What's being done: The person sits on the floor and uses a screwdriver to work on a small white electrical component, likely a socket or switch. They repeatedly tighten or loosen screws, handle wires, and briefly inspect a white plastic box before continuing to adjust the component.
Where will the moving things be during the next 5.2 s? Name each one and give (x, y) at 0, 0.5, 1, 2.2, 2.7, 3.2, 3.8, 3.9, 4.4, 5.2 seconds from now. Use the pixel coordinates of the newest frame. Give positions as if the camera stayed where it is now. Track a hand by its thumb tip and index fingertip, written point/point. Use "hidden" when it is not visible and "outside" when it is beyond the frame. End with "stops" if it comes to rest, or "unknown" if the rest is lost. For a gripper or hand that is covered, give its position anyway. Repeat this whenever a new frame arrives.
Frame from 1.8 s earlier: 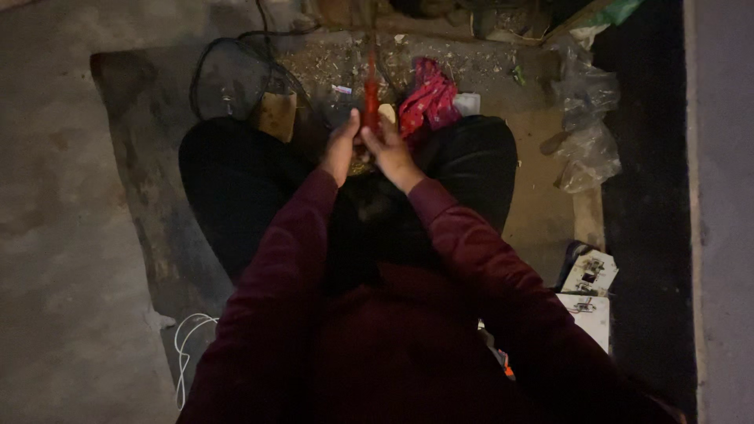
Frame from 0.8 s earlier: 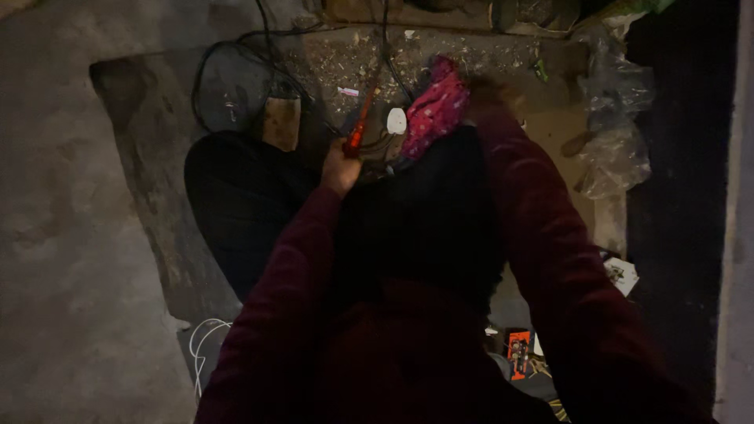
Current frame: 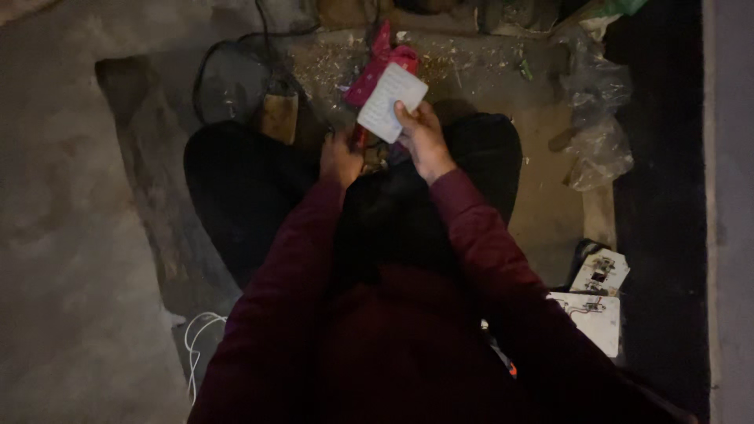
red-handled screwdriver: (363, 130) (356, 155) (358, 156) hidden hidden hidden hidden hidden hidden hidden
small white plastic box: (392, 102) (381, 110) (373, 116) (363, 126) (362, 131) (359, 127) (368, 128) (367, 128) (371, 132) (374, 131)
left hand: (359, 147)/(348, 127) (357, 134)/(356, 111) (355, 128)/(349, 112) (369, 152)/(359, 116) (362, 152)/(360, 119) (361, 149)/(354, 117) (331, 114)/(364, 118) (330, 114)/(364, 116) (332, 116)/(367, 121) (364, 133)/(375, 133)
right hand: (403, 102)/(401, 98) (394, 112)/(383, 105) (382, 124)/(380, 129) (380, 131)/(380, 128) (377, 132)/(379, 136) (383, 123)/(383, 128) (371, 135)/(372, 116) (368, 139)/(372, 114) (359, 152)/(370, 117) (382, 136)/(377, 122)

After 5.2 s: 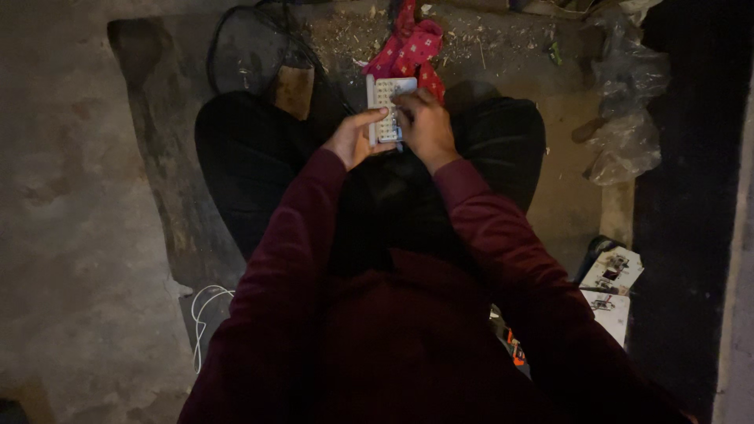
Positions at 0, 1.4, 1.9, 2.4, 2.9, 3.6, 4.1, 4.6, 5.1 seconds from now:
small white plastic box: (391, 110) (377, 106) (377, 101) (439, 68) (460, 57) (504, 52) stops
dark metal pliers: hidden hidden hidden hidden hidden (535, 117) (531, 122) (542, 111) (436, 95)
left hand: (382, 111)/(393, 111) (382, 113)/(371, 99) (382, 115)/(370, 96) (385, 148)/(378, 116) (387, 147)/(392, 125) (391, 149)/(398, 125) (390, 148)/(399, 122) (387, 148)/(393, 122) (392, 136)/(381, 108)
right hand: (400, 114)/(396, 99) (398, 106)/(402, 102) (399, 102)/(399, 100) (442, 76)/(464, 70) (459, 71)/(475, 64) (534, 123)/(544, 119) (533, 125)/(537, 123) (543, 106)/(546, 109) (448, 71)/(439, 72)

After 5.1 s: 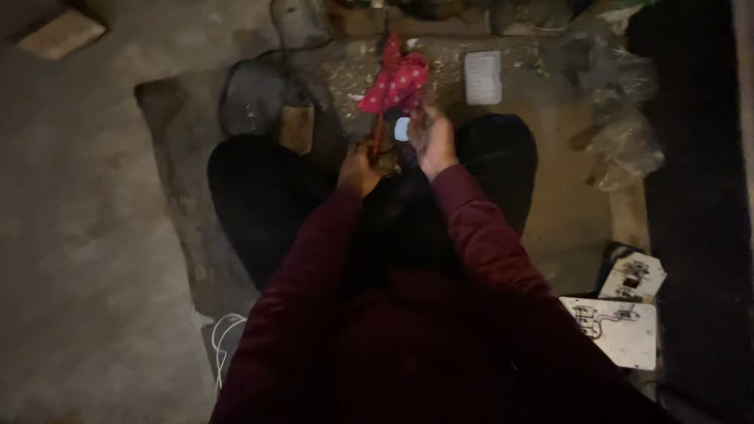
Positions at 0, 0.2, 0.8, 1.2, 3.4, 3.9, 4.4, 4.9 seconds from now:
red-handled screwdriver: (378, 125) (372, 125) (371, 121) (378, 121) (320, 62) (328, 60) (329, 62) (334, 65)
pink patterned cloth: (398, 81) (398, 81) (399, 77) (398, 65) (395, 103) stops
dark metal pliers: (419, 125) (411, 140) (408, 115) (418, 112) outside hidden hidden outside
left hand: (384, 166)/(371, 142) (382, 166)/(364, 148) (365, 147)/(367, 158) (370, 144)/(374, 145) (322, 88)/(321, 98) (330, 90)/(331, 99) (331, 88)/(332, 94) (328, 86)/(346, 102)
right hand: (428, 103)/(420, 104) (408, 119)/(402, 120) (407, 114)/(402, 115) (418, 111)/(419, 113) outside unknown

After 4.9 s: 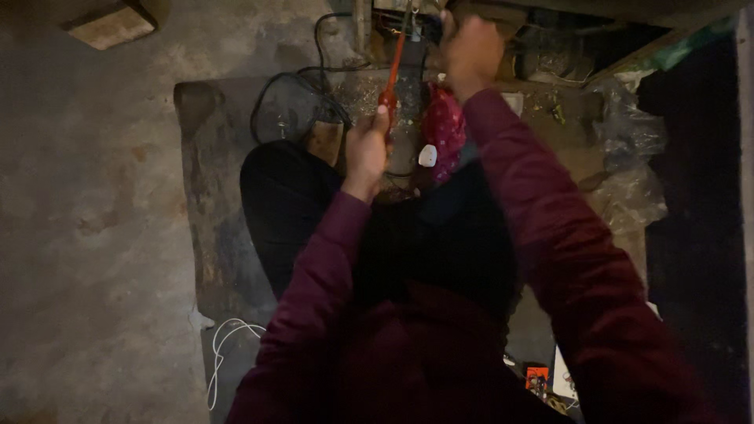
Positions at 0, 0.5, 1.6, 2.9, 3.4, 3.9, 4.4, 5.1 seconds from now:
red-handled screwdriver: (390, 87) (397, 81) (399, 81) (387, 77) (391, 81) (383, 80) (385, 77) (367, 128)
dark metal pliers: (448, 28) hidden hidden outside (450, 7) (436, 7) outside (408, 107)
left hand: (382, 105)/(394, 121) (381, 103)/(401, 123) (387, 105)/(404, 125) (380, 99)/(386, 118) (375, 102)/(400, 124) (383, 104)/(381, 122) (374, 100)/(386, 117) (365, 143)/(374, 160)
right hand: (443, 11)/(463, 34) outside/(465, 2) outside outside/(473, 20) (437, 8)/(454, 34) (445, 29)/(449, 41) outside/(452, 7) (404, 100)/(415, 103)

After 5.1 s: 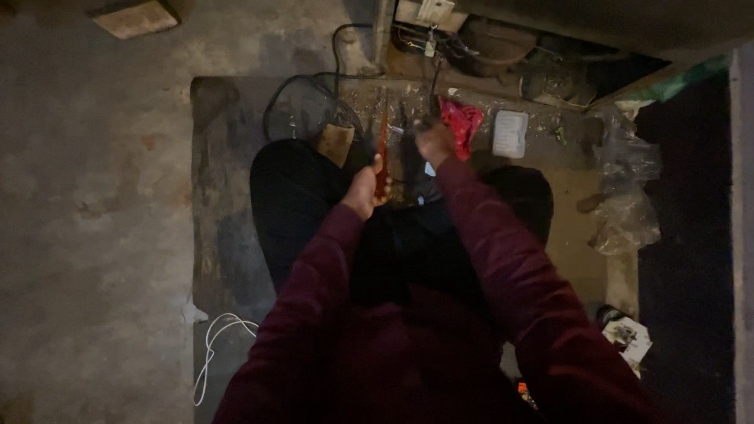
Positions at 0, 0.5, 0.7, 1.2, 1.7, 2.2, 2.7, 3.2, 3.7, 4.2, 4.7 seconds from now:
red-handled screwdriver: (383, 141) (386, 111) (389, 111) (388, 110) (389, 111) (395, 113) (395, 114) (391, 112) (391, 113) stops
left hand: (380, 155)/(387, 172) (382, 135)/(393, 141) (385, 130)/(395, 141) (382, 135)/(395, 140) (384, 134)/(396, 145) (380, 156)/(383, 149) (392, 174)/(374, 142) (395, 180)/(379, 168) (396, 174)/(387, 159) (385, 178)/(381, 169) (392, 177)/(387, 171)
right hand: (417, 120)/(427, 124) (390, 113)/(382, 136) (392, 109)/(384, 131) (390, 114)/(383, 137) (391, 114)/(382, 135) (397, 113)/(389, 123) (399, 109)/(384, 119) (383, 116)/(377, 122) (390, 111)/(384, 124) (383, 118)/(384, 123) (385, 119)/(382, 129)

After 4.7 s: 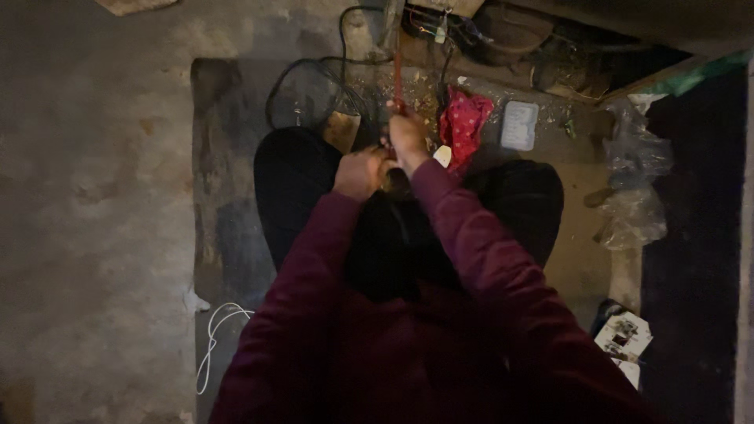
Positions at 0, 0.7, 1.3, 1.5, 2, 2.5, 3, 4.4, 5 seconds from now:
right hand: (388, 102)/(385, 113) (396, 101)/(385, 114) (397, 100)/(388, 107) (399, 98)/(388, 106) (397, 101)/(386, 108) (399, 99)/(386, 109) (400, 96)/(387, 108) (386, 83)/(382, 111) (410, 96)/(392, 126)

